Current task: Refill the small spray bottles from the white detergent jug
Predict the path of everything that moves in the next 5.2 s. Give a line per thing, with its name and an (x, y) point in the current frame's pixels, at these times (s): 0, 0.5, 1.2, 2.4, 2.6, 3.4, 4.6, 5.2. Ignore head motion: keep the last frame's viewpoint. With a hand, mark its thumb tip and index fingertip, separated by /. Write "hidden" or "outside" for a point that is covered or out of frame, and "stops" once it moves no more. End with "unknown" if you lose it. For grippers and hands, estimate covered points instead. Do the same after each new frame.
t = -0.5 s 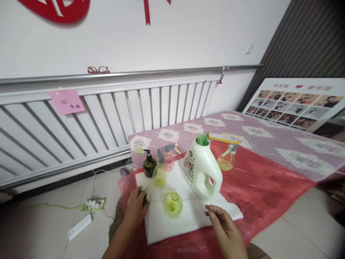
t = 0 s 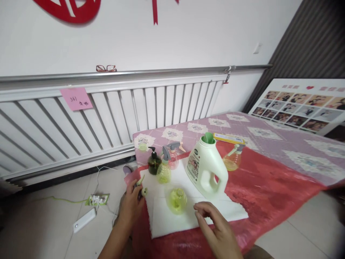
grey and green spray head: (141, 189) (165, 152) (204, 153) (207, 176) (206, 178) (183, 181) (182, 182) (181, 186)
left hand: (141, 196)/(143, 188) (154, 167)/(160, 161) (162, 175)/(160, 158) (181, 202)/(175, 184) (181, 202)/(175, 185) (180, 203)/(177, 190) stops
right hand: (198, 212)/(196, 208) (163, 172)/(160, 163) (191, 168)/(194, 162) (192, 185)/(193, 175) (192, 187)/(191, 178) (178, 190)/(177, 182) (179, 194)/(175, 184) (179, 197)/(175, 188)

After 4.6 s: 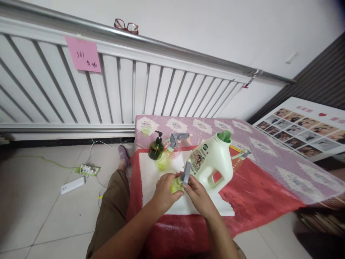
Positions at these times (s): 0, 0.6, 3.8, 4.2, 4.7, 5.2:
grey and green spray head: (187, 173) (185, 176) (184, 181) stops
left hand: (180, 192)/(178, 178) (179, 191)/(178, 177) (176, 185)/(176, 180) (178, 186)/(177, 180) (177, 186)/(178, 181) (180, 188)/(179, 181)
right hand: (182, 183)/(178, 172) (181, 185)/(177, 177) (184, 185)/(180, 176) (178, 185)/(177, 177) (185, 187)/(180, 178) (181, 186)/(181, 180)

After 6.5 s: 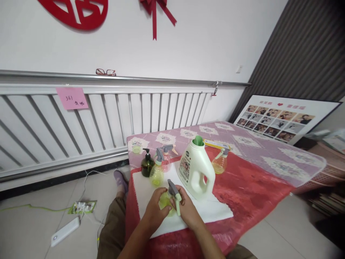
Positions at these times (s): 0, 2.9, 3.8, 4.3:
round yellow spray bottle: (167, 204) (234, 178) stops
grey and green spray head: (174, 191) (243, 168) stops
left hand: (167, 208)/(166, 190) (162, 218)/(166, 213) (161, 219)/(167, 211) (161, 219)/(167, 211)
right hand: (169, 197)/(169, 187) (244, 184)/(254, 180) (157, 162)/(160, 154) (158, 158)/(159, 153)

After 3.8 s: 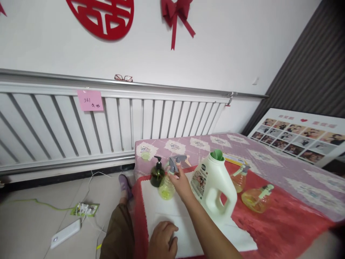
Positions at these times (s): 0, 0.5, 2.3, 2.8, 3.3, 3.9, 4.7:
white detergent jug: (213, 187) (213, 187) (213, 187) (213, 187) (213, 187) (213, 187) (236, 203)
ribbed yellow spray bottle: (167, 188) (167, 188) hidden (119, 210) (134, 208) (174, 215) (174, 214)
grey and green spray head: (172, 166) (171, 162) (187, 192) (149, 193) (147, 198) stops
right hand: (168, 173)/(171, 165) (170, 169)/(170, 164) (190, 203)/(189, 193) (156, 197)/(151, 193) (166, 206)/(160, 196) (232, 210)/(234, 202) (249, 200)/(258, 209)

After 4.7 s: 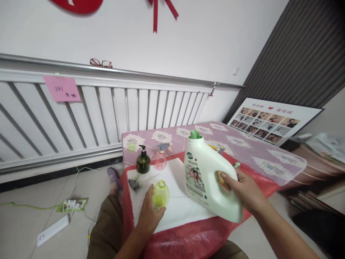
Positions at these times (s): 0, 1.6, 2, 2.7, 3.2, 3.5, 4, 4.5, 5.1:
white detergent jug: (209, 178) (231, 209) stops
right hand: (219, 174)/(226, 181) (214, 188)/(222, 190) (210, 186)/(219, 189) (207, 185)/(218, 188) (208, 185)/(219, 187) (205, 183)/(218, 186) stops

